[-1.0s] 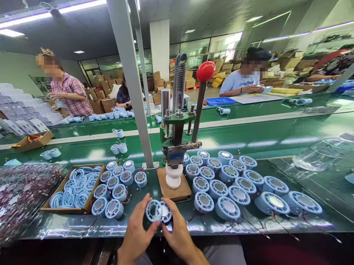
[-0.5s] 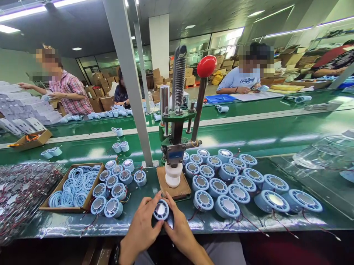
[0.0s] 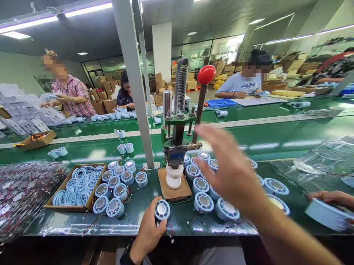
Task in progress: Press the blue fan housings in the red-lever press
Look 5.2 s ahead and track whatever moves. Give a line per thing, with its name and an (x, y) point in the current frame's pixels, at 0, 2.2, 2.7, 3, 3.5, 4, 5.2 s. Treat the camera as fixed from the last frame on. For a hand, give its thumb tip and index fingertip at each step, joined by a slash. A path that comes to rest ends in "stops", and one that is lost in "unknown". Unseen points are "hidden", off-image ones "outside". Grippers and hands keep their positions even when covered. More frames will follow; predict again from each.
blue fan housing: (162, 212) (176, 180) (178, 180) (194, 210) hidden hidden hidden
blue plastic grille ring: (162, 209) hidden (178, 178) (196, 209) hidden hidden hidden
blue fan housing: (129, 148) (138, 146) (149, 213) (149, 191) (149, 190) (149, 190) (163, 216)
blue plastic grille ring: hidden hidden hidden hidden hidden (147, 222) (161, 213)
blue fan housing: (122, 149) hidden (140, 198) (135, 185) stops
left hand: (163, 221)/(161, 200) (141, 145)/(139, 142) (149, 224)/(153, 203) (149, 204)/(151, 184) (85, 180)/(82, 184) (135, 231)/(145, 227) (159, 225)/(159, 194)
right hand: (198, 155)/(192, 128) (169, 178)/(182, 166) (171, 179)/(184, 168) (180, 211)/(188, 195) unknown

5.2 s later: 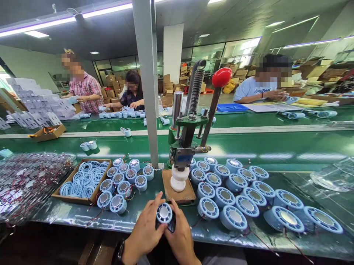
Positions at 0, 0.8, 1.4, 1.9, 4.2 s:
red-knobbed press lever: (222, 77) (222, 77) (268, 109) (282, 134) (219, 79)
blue fan housing: (165, 216) (164, 185) (178, 184) (178, 184) hidden
blue plastic grille ring: (164, 213) (165, 182) hidden hidden hidden
blue fan housing: (141, 183) (141, 183) (141, 183) (154, 194) (157, 192)
left hand: (161, 225)/(163, 194) (167, 192)/(166, 176) (167, 185)/(166, 169) (153, 198)/(159, 187) (145, 217)/(146, 197)
right hand: (170, 222)/(170, 201) (210, 121)/(210, 100) (261, 117)/(234, 111) (262, 133)/(268, 115) (230, 207)/(230, 193)

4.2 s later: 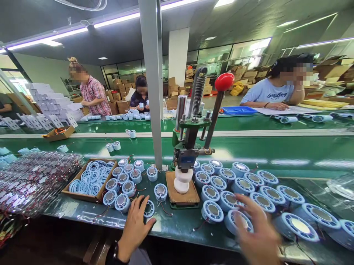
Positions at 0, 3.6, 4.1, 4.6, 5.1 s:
red-knobbed press lever: (224, 82) (207, 72) (214, 76) (223, 82) (223, 82)
blue fan housing: (160, 192) hidden (180, 181) (183, 182) (184, 183)
blue fan housing: (117, 146) (117, 146) (117, 146) (117, 146) (139, 146)
right hand: (234, 209)/(235, 195) (218, 62)/(206, 66) unknown

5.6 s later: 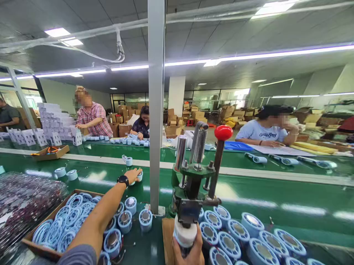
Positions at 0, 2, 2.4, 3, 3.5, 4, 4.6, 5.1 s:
red-knobbed press lever: (223, 132) (223, 132) (223, 132) (223, 132) (223, 132) (223, 132) (223, 132) (216, 132)
blue fan housing: (121, 182) (121, 182) outside outside outside outside outside (176, 240)
blue plastic grille ring: hidden hidden (43, 236) outside outside outside outside (176, 233)
blue fan housing: (138, 175) (142, 237) stops
left hand: (142, 178)/(141, 173) (64, 240)/(73, 232) (59, 237)/(66, 228) outside outside/(149, 253) outside outside (181, 251)/(180, 224)
right hand: (179, 233)/(195, 222) outside/(141, 257) outside outside outside outside outside (213, 120)/(204, 121)

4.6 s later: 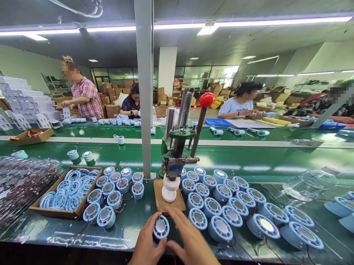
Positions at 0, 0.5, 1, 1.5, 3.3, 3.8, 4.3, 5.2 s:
red-knobbed press lever: (206, 99) (199, 101) (222, 109) (251, 158) (208, 99) stops
blue fan housing: (161, 228) (165, 188) (169, 191) (169, 193) outside (311, 225) hidden hidden
blue plastic grille ring: (161, 225) (164, 186) hidden hidden outside (311, 222) hidden hidden
blue fan housing: (138, 191) (138, 191) (138, 191) (138, 191) (138, 191) (138, 191) (138, 191) (154, 228)
blue plastic grille ring: hidden hidden hidden hidden hidden (135, 227) (136, 224) (152, 224)
left hand: (161, 241)/(162, 215) (168, 196)/(168, 180) (176, 200)/(169, 176) (171, 198)/(165, 175) unknown
right hand: (177, 238)/(165, 208) (198, 88)/(190, 91) (223, 113)/(206, 115) (242, 132)/(226, 134) (322, 242)/outside (307, 218)/(302, 213) (205, 213)/(204, 203) (155, 238)/(152, 211)

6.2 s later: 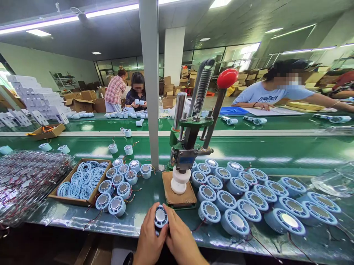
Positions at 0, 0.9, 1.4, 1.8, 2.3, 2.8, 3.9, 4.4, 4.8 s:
red-knobbed press lever: (227, 78) (293, 125) (291, 120) (225, 79) stops
blue fan housing: (161, 219) (178, 184) (179, 183) (179, 185) (181, 183) (181, 183) hidden hidden hidden
blue fan housing: (113, 148) (113, 148) (113, 148) (113, 148) (113, 148) (113, 148) (113, 148) (113, 148) (135, 201)
blue fan housing: (128, 149) (128, 149) (128, 149) (128, 149) (140, 151) (133, 147) (140, 169) (144, 181) (144, 181)
left hand: (162, 223)/(159, 205) (184, 191)/(176, 167) (182, 191)/(174, 168) (172, 189)/(176, 174) (144, 150)/(142, 146) (137, 147)/(135, 144) (142, 185)/(148, 173) (91, 174)/(95, 168) unknown
right hand: (169, 230)/(160, 208) (277, 94)/(248, 100) (269, 122)/(261, 110) (193, 173)/(208, 160) (175, 181)/(189, 170) (175, 181)/(189, 170) unknown

